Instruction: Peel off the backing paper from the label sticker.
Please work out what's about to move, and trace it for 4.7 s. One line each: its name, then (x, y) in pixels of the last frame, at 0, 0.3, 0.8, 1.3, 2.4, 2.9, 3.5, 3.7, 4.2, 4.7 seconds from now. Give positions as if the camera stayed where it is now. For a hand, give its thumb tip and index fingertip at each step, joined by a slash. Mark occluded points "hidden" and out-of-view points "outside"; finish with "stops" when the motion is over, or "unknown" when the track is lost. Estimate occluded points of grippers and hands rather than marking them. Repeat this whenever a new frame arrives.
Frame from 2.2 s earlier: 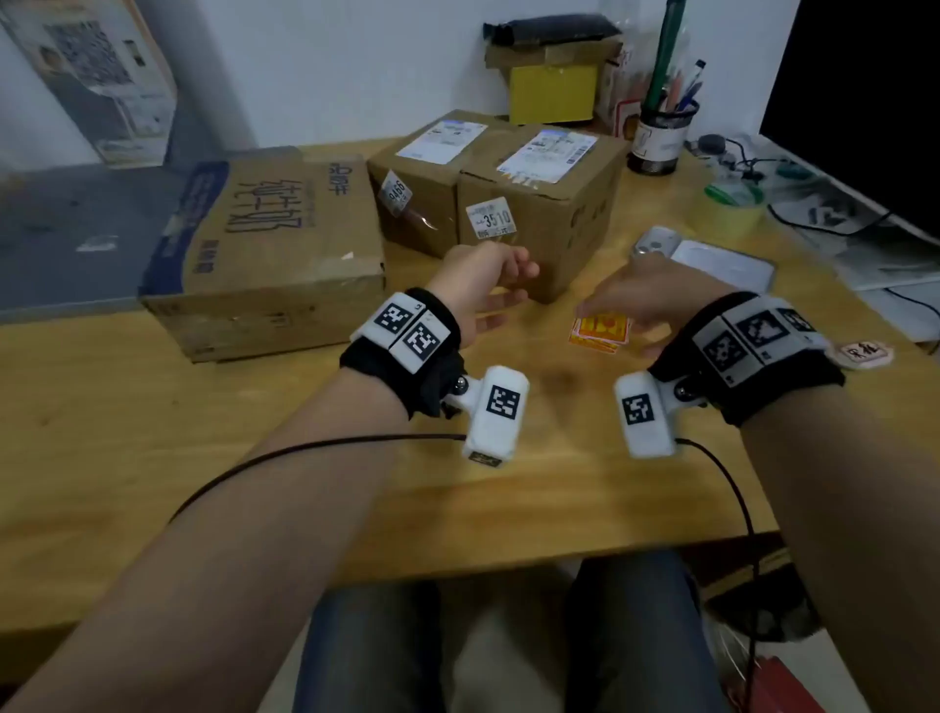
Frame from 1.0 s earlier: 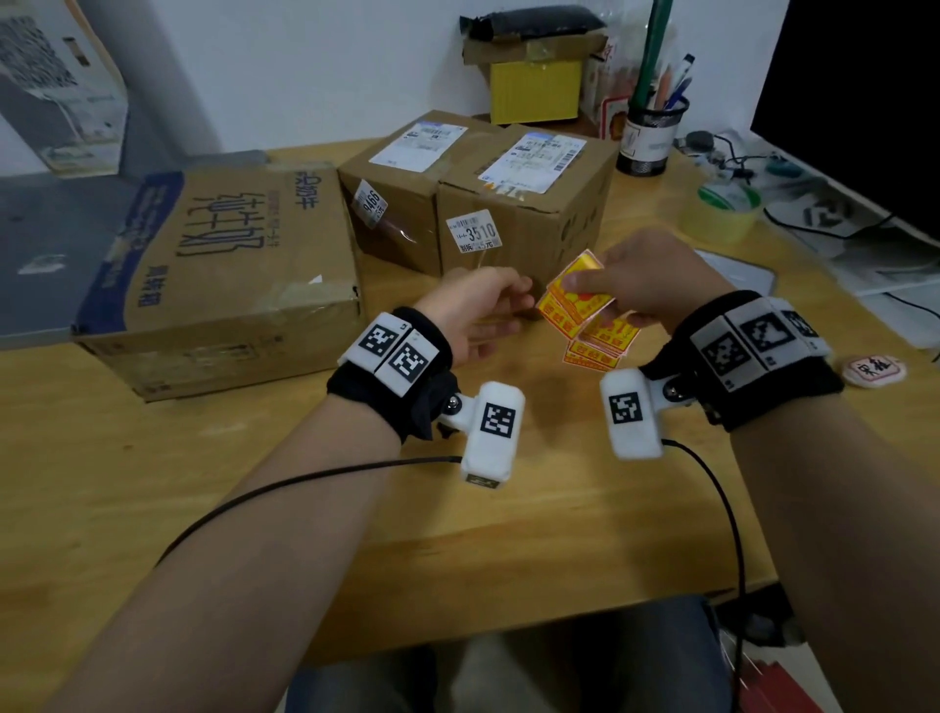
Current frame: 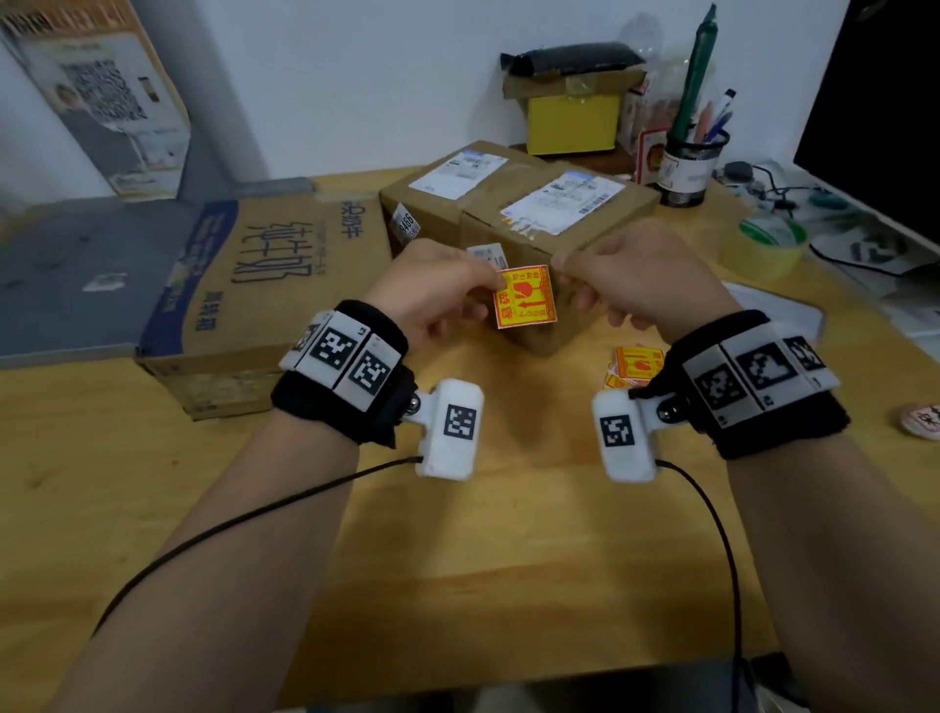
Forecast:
yellow and red fragile sticker: (524, 295) (473, 262) (436, 242) (438, 228) (432, 220) (435, 223) (438, 226) (436, 220) (428, 186) (423, 189)
left hand: (501, 277)/(502, 277) (452, 239)/(453, 226) (418, 219)/(419, 204) (430, 203)/(439, 198) (431, 204)/(438, 193) (433, 205)/(439, 195) (440, 181)/(444, 205) (430, 185)/(436, 203) (399, 189)/(416, 205) (388, 183)/(404, 195)
right hand: (557, 250)/(566, 288) (512, 215)/(520, 260) (453, 211)/(460, 227) (445, 202)/(446, 213) (443, 205)/(439, 208) (446, 197)/(441, 209) (449, 197)/(443, 209) (448, 198)/(441, 207) (486, 168)/(480, 177) (583, 155)/(572, 148)

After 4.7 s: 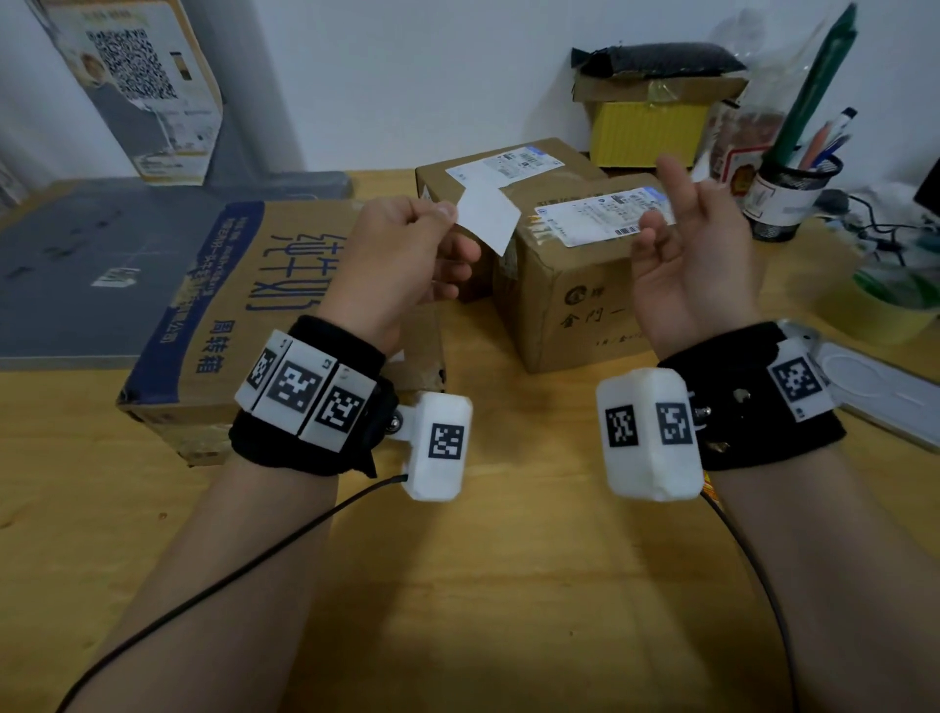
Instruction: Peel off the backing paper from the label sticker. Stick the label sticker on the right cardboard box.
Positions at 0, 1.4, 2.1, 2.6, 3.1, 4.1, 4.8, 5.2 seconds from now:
yellow and red fragile sticker: (488, 215) (557, 212) (511, 203) (533, 239) (550, 204) (535, 267) (540, 276) (541, 278)
cardboard box labeled 3510: (602, 272) (604, 283) (561, 312) stops
left hand: (445, 204)/(461, 218) (523, 213)/(530, 212) (477, 166)/(487, 203) (555, 215)/(542, 225) (497, 177)/(500, 216) (527, 247)/(509, 266) (539, 273)/(515, 291) (543, 279)/(517, 291)
right hand: (693, 186)/(676, 175) (582, 246)/(636, 213) (599, 182)/(575, 194) (558, 182)/(558, 251) (584, 189)/(586, 232) (538, 248)/(554, 281) (539, 269)/(576, 288) (542, 276)/(575, 292)

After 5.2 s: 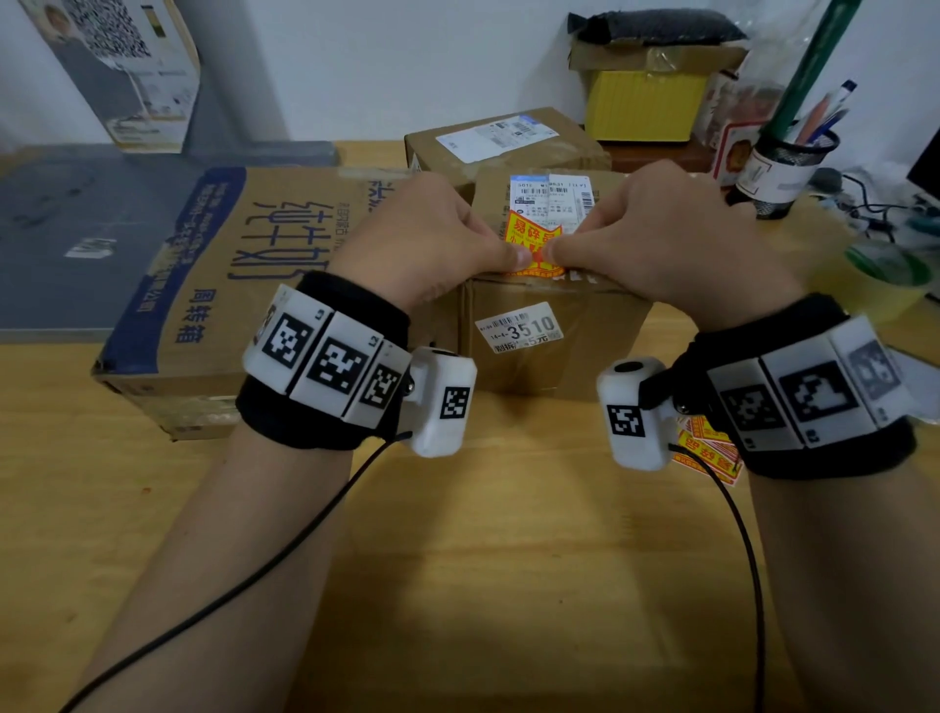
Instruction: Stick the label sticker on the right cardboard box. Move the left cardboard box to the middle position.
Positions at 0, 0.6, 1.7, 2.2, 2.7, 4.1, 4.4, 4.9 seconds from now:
yellow and red fragile sticker: (535, 247) (531, 247) (531, 262) (531, 265) (529, 263) (673, 183) stops
cardboard box labeled 3510: (555, 287) (555, 287) (555, 287) (555, 287) (555, 287) (555, 286) (670, 161) (699, 223)
left hand: (537, 248)/(509, 260) (544, 254)/(507, 268) (492, 229)/(499, 215) (489, 234)/(494, 212) (498, 235)/(497, 209) (488, 247)/(494, 265) (541, 209)/(576, 163) (614, 158)/(622, 150)
right hand: (536, 245)/(569, 263) (539, 248)/(593, 268) (535, 205)/(508, 264) (547, 202)/(527, 273) (550, 198)/(550, 262) (603, 261)/(613, 273) (702, 215)/(766, 178) (699, 192)/(707, 185)

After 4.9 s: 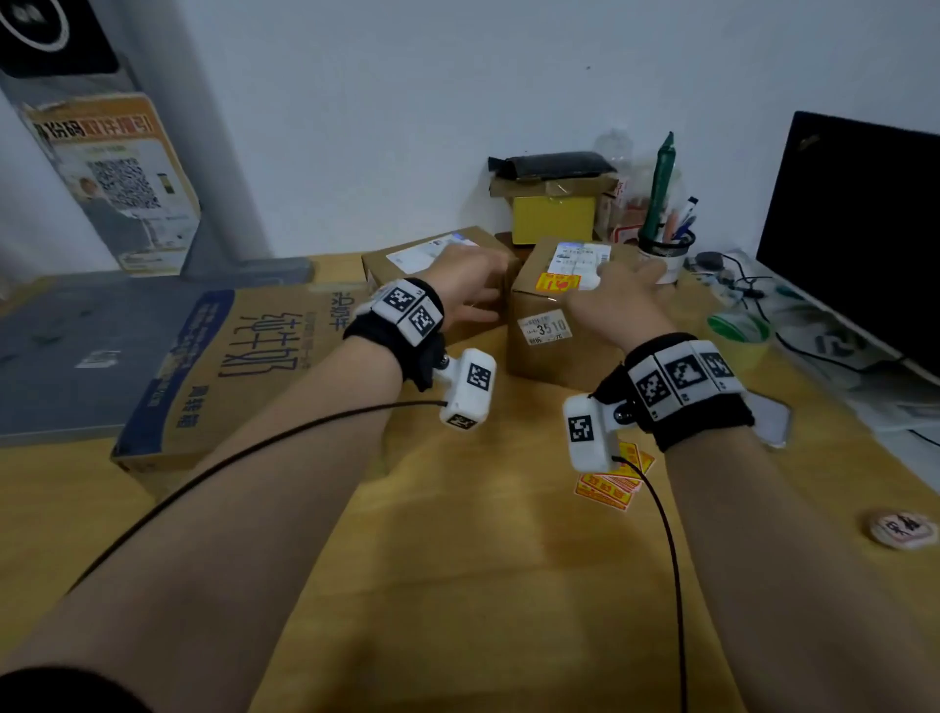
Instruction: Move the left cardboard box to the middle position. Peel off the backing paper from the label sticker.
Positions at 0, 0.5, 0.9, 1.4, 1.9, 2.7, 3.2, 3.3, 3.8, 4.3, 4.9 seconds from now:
cardboard box labeled 9466: (429, 260) (431, 278) (430, 276) (406, 244) (417, 194) (405, 411) (409, 382) stops
yellow and red fragile sticker: hidden hidden hidden hidden hidden hidden hidden hidden (608, 457) (606, 439) (494, 338)
left hand: (504, 270)/(512, 263) (401, 233)/(397, 236) (392, 242)/(385, 246) (374, 230)/(373, 230) (362, 234)/(361, 229) (350, 406)/(361, 396) (377, 365)/(399, 336) (439, 382)/(466, 369) (532, 426)/(554, 421) (538, 416)/(561, 409) (458, 330)/(467, 343)
right hand: (562, 291)/(577, 283) (435, 264)/(445, 260) (424, 267)/(425, 273) (418, 223)/(427, 239) (498, 212)/(485, 205) (443, 392)/(451, 382) (506, 371)/(518, 393) (529, 405)/(558, 420) (602, 472)/(627, 445) (602, 447)/(619, 424) (480, 327)/(477, 348)

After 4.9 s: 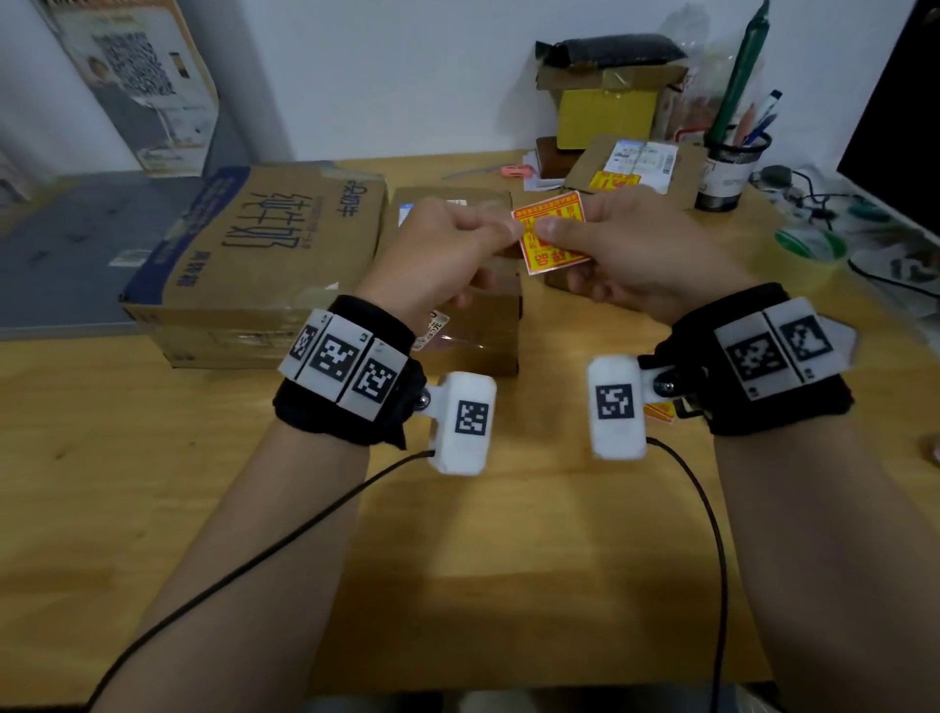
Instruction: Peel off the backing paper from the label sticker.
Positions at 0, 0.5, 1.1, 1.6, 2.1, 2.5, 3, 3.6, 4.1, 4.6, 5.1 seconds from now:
yellow and red fragile sticker: (552, 232) (496, 195) (490, 175) (489, 165) (491, 169) (488, 161) (494, 186) (509, 210) (492, 190) (487, 177) (486, 175)
white backing paper: hidden hidden hidden hidden hidden hidden (517, 182) (558, 311) stops
left hand: (514, 220)/(523, 236) (476, 189)/(479, 199) (475, 178)/(490, 174) (479, 170)/(487, 170) (480, 164)/(485, 165) (477, 163)/(486, 164) (469, 179)/(479, 183) (478, 193)/(485, 195) (466, 167)/(475, 154) (474, 172)/(488, 157) (471, 173)/(486, 158)
right hand: (537, 220)/(531, 245) (494, 194)/(503, 201) (487, 177)/(493, 174) (483, 174)/(489, 167) (488, 174)/(487, 168) (491, 173)/(490, 165) (538, 167)/(547, 177) (584, 213)/(594, 231) (515, 158)/(517, 173) (493, 168)/(491, 168) (497, 163)/(488, 171)

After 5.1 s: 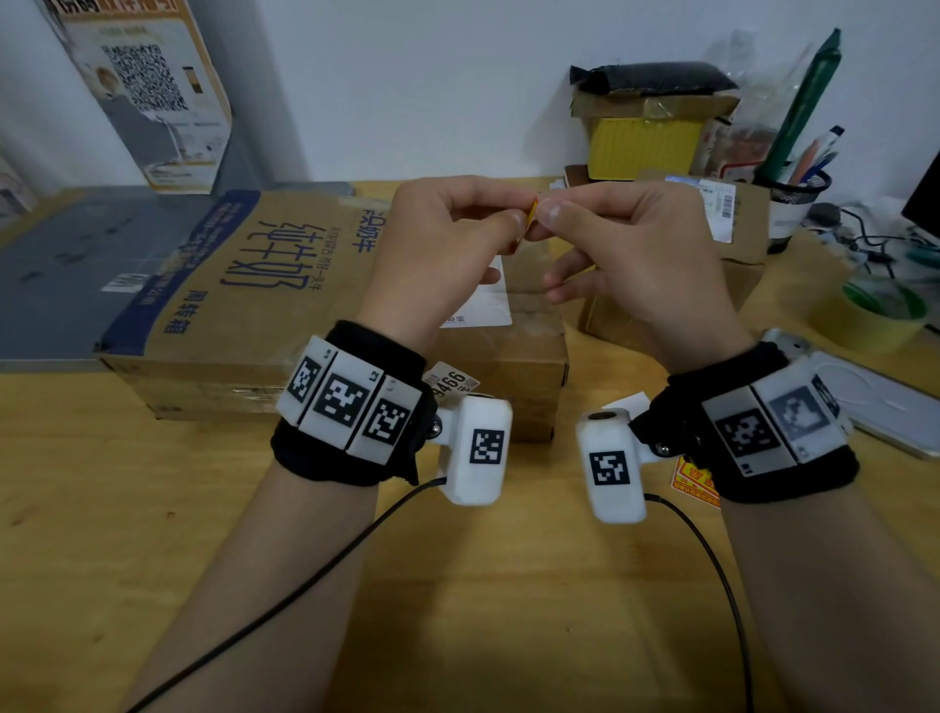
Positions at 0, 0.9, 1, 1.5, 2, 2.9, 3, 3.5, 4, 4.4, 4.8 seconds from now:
yellow and red fragile sticker: (532, 221) (531, 228) (531, 229) (531, 230) (537, 231) (550, 221) (548, 222) (543, 222) (545, 223) (545, 225) (556, 231)
left hand: (515, 219)/(534, 201) (517, 223)/(542, 209) (519, 221)/(544, 208) (522, 224)/(549, 209) (531, 224)/(558, 206) (544, 221)/(555, 202) (546, 233)/(553, 202) (541, 232)/(550, 201) (542, 235)/(550, 205) (543, 231)/(555, 205) (553, 240)/(571, 214)
right hand: (548, 208)/(535, 215) (548, 213)/(536, 223) (548, 212)/(536, 224) (547, 209)/(537, 223) (551, 216)/(540, 233) (557, 207)/(556, 217) (555, 207)/(550, 216) (550, 210)/(543, 221) (558, 213)/(546, 222) (557, 216)/(547, 228) (563, 234)/(551, 241)

